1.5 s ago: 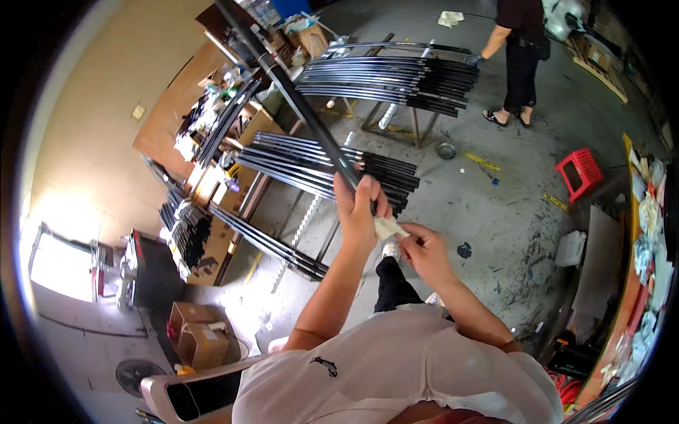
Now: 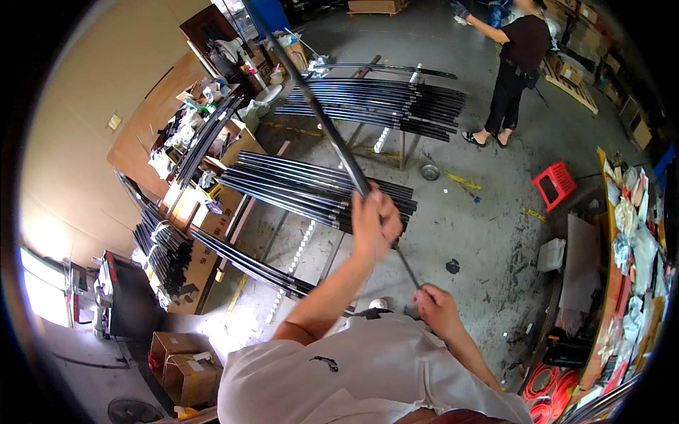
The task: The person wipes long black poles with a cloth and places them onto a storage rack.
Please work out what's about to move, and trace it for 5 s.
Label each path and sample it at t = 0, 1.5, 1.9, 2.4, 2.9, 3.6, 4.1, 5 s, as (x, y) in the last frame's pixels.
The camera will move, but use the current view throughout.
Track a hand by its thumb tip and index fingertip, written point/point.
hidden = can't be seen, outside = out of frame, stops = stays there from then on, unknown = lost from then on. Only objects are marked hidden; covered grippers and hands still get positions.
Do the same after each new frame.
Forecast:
long black pole: (324, 120) (268, 121) (276, 123) (301, 149) (282, 147) (314, 159) (330, 164) (301, 177)
white wiping cloth: hidden hidden hidden hidden hidden hidden (179, 37) (139, 89)
thin rod with blue tip: (410, 271) (398, 282) (399, 282) (406, 292) (413, 301) hidden hidden (455, 347)
left hand: (379, 193)/(378, 192) (280, 140)/(297, 143) (293, 147)/(311, 152) (330, 199)/(350, 204) (308, 181)/(326, 184) (352, 223)/(369, 226) (279, 131)/(296, 127) (146, 42)/(143, 45)
right hand: (418, 295)/(416, 303) (426, 328)/(423, 319) (418, 322)/(424, 303) (390, 298)/(402, 283) (418, 319)/(430, 299) (400, 302)/(411, 302) (466, 339)/(470, 342) (474, 349)/(478, 352)

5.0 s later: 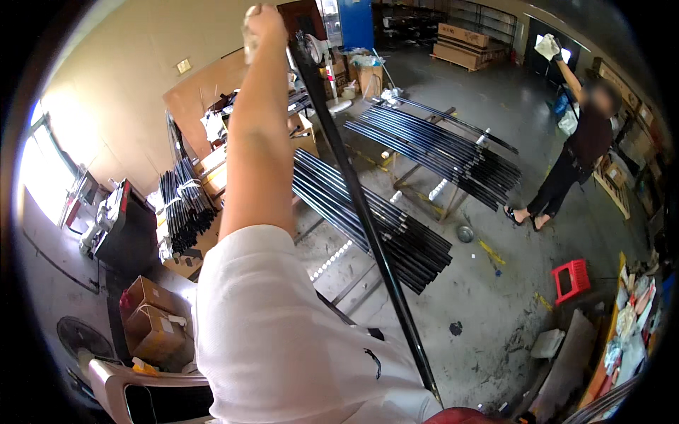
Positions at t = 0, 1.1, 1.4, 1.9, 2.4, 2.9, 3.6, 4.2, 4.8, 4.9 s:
long black pole: (355, 196) (396, 199) (371, 169) (384, 160) (301, 112) (325, 243) (313, 272) (308, 266) stops
white wiping cloth: (250, 40) (442, 276) (400, 221) (415, 213) (341, 128) (311, 236) (338, 317) (329, 295) (437, 326) (439, 329)
thin rod with blue tip: (439, 402) (456, 391) (423, 346) (434, 325) (418, 340) (451, 352) (513, 337) (500, 352) (484, 304) (484, 306)
left hand: outside/(273, 0) (427, 271)/(431, 258) (402, 225)/(406, 218) (414, 216)/(417, 210) (322, 120)/(327, 112) (330, 240)/(332, 240) (363, 307)/(357, 309) (350, 293)/(348, 301) (432, 331)/(420, 328) (429, 336)/(420, 332)
right hand: (456, 409)/(459, 413) (431, 343)/(442, 341) (429, 380)/(436, 376) (432, 345)/(435, 344) (431, 384)/(432, 383) (434, 386)/(435, 387) (469, 385)/(468, 392) (460, 383)/(458, 390) (457, 326)/(454, 321) (455, 330)/(454, 322)

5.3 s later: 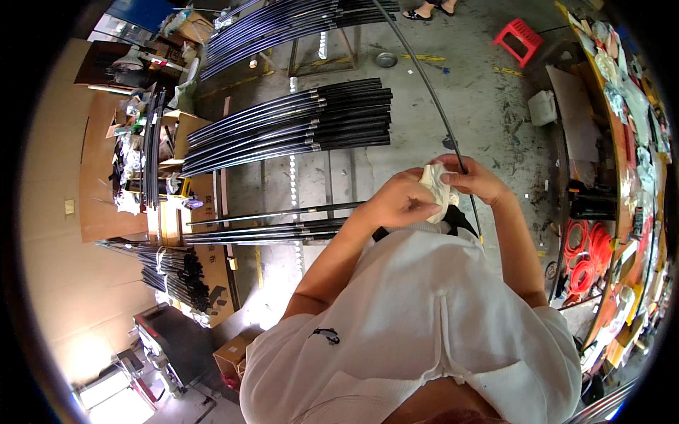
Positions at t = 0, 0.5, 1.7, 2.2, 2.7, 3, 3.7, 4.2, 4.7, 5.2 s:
white wiping cloth: (438, 191) (424, 178) (424, 174) (340, 126) outside outside (448, 52) (422, 61) (441, 101) (483, 129)
thin rod with blue tip: (446, 122) (453, 120) (443, 151) (411, 92) (410, 118) (426, 109) (486, 149) (470, 146) (470, 209) (476, 205)
left hand: (434, 209)/(421, 209) (412, 191)/(409, 158) (425, 188)/(417, 180) (335, 105)/(327, 99) outside outside (469, 93)/(480, 83) (403, 56)/(360, 20) (450, 120)/(446, 109) (384, 156)/(379, 160)
right hand: (444, 176)/(437, 167) (446, 173)/(448, 163) (426, 177)/(424, 172) (452, 171)/(458, 178) (446, 191)/(450, 203) (453, 186)/(456, 197) (511, 132)/(487, 97) (485, 123)/(458, 100) (463, 130)/(451, 122) (487, 150)/(483, 155)

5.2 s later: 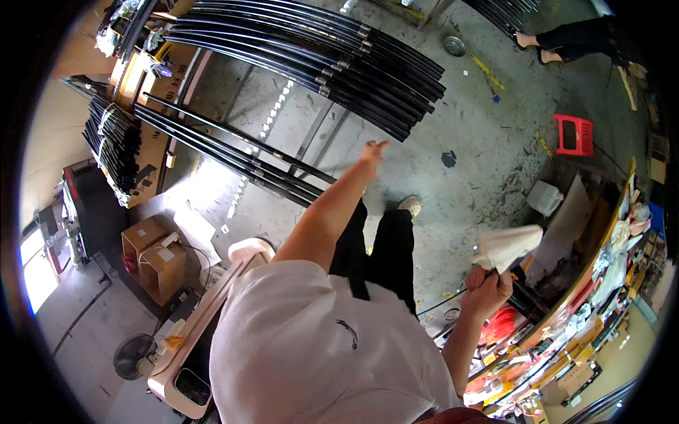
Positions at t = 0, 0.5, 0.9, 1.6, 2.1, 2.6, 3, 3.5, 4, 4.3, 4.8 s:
long black pole: (297, 77) (294, 84) (242, 111) hidden hidden hidden hidden hidden (128, 34) (103, 37) (138, 32)
white wiping cloth: (507, 246) (505, 231) (457, 224) (447, 233) (424, 310) (355, 174) hidden hidden hidden hidden hidden
thin rod with blue tip: (446, 301) (446, 294) (473, 373) (449, 272) (429, 250) (409, 229) (413, 338) (393, 223) (396, 245) (391, 226) (410, 276)
left hand: (387, 143)/(379, 141) (379, 135)/(374, 133) (365, 169)/(359, 161) (492, 246)/(507, 152) (492, 305)/(526, 214) outside (460, 252)/(485, 196) (165, 12)/(195, 12) (187, 90)/(222, 95) (126, 83)/(151, 84) (246, 139)/(297, 162)
right hand: (493, 264)/(487, 268) (495, 265)/(485, 269) (475, 260)/(467, 254) (456, 269)/(454, 261) (452, 273)/(465, 251) (420, 296)/(411, 299) (420, 278)/(419, 265) (429, 316)/(422, 314) (426, 291)/(420, 288) (441, 318)/(440, 302) (420, 306)/(433, 272)

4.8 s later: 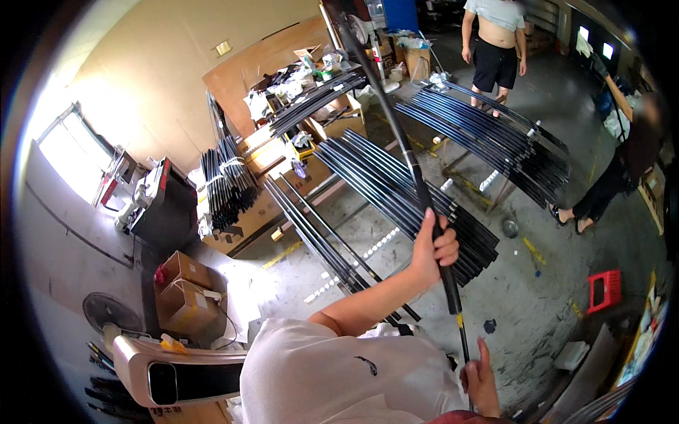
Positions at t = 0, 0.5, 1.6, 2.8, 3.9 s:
long black pole: (406, 148) (419, 181) (405, 182) (437, 194) (391, 191)
white wiping cloth: hidden hidden hidden (312, 9) (290, 20)
left hand: (427, 211)/(441, 227) (444, 260)/(454, 279) (444, 271)/(454, 285) (456, 252)/(464, 254) (273, 9)/(273, 8)
right hand: (468, 363)/(479, 342) (452, 347)/(475, 324) (454, 346)/(471, 337) (478, 362)/(482, 369) (477, 411)/(480, 413)

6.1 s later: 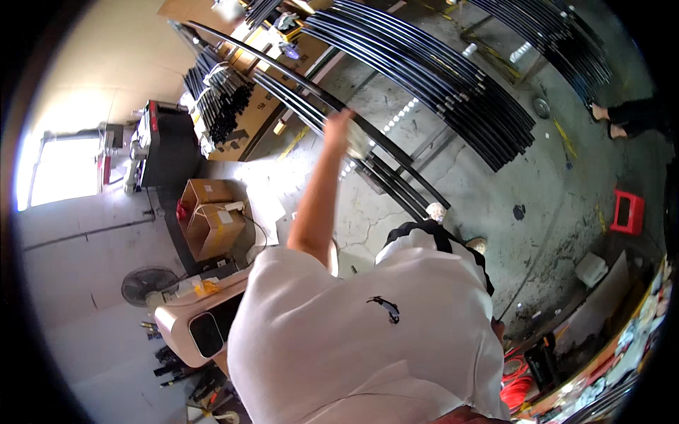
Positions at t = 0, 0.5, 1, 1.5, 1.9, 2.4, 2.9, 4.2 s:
long black pole: (316, 91) (351, 119) (364, 127) stops
white wiping cloth: (358, 141) (417, 200) (414, 196) (420, 104) (462, 69) (558, 136) (542, 87) (523, 217)
thin rod with blue tip: (527, 276) (599, 293) (570, 286) (503, 223) (472, 207) (468, 205) (485, 208) (505, 257)
left hand: (348, 109)/(350, 115) (412, 173)/(407, 179) (410, 179)/(407, 180) (412, 88)/(415, 78) (458, 45)/(473, 23) (519, 86)/(560, 109) (541, 136)/(562, 154) (535, 200)/(540, 194)
right hand: (491, 316)/(490, 325) (508, 321)/(504, 332) (498, 330)/(495, 341) (488, 314)/(490, 322) (480, 308)/(481, 314) (475, 304)/(476, 308) (487, 286)/(487, 288) (513, 252)/(541, 221)

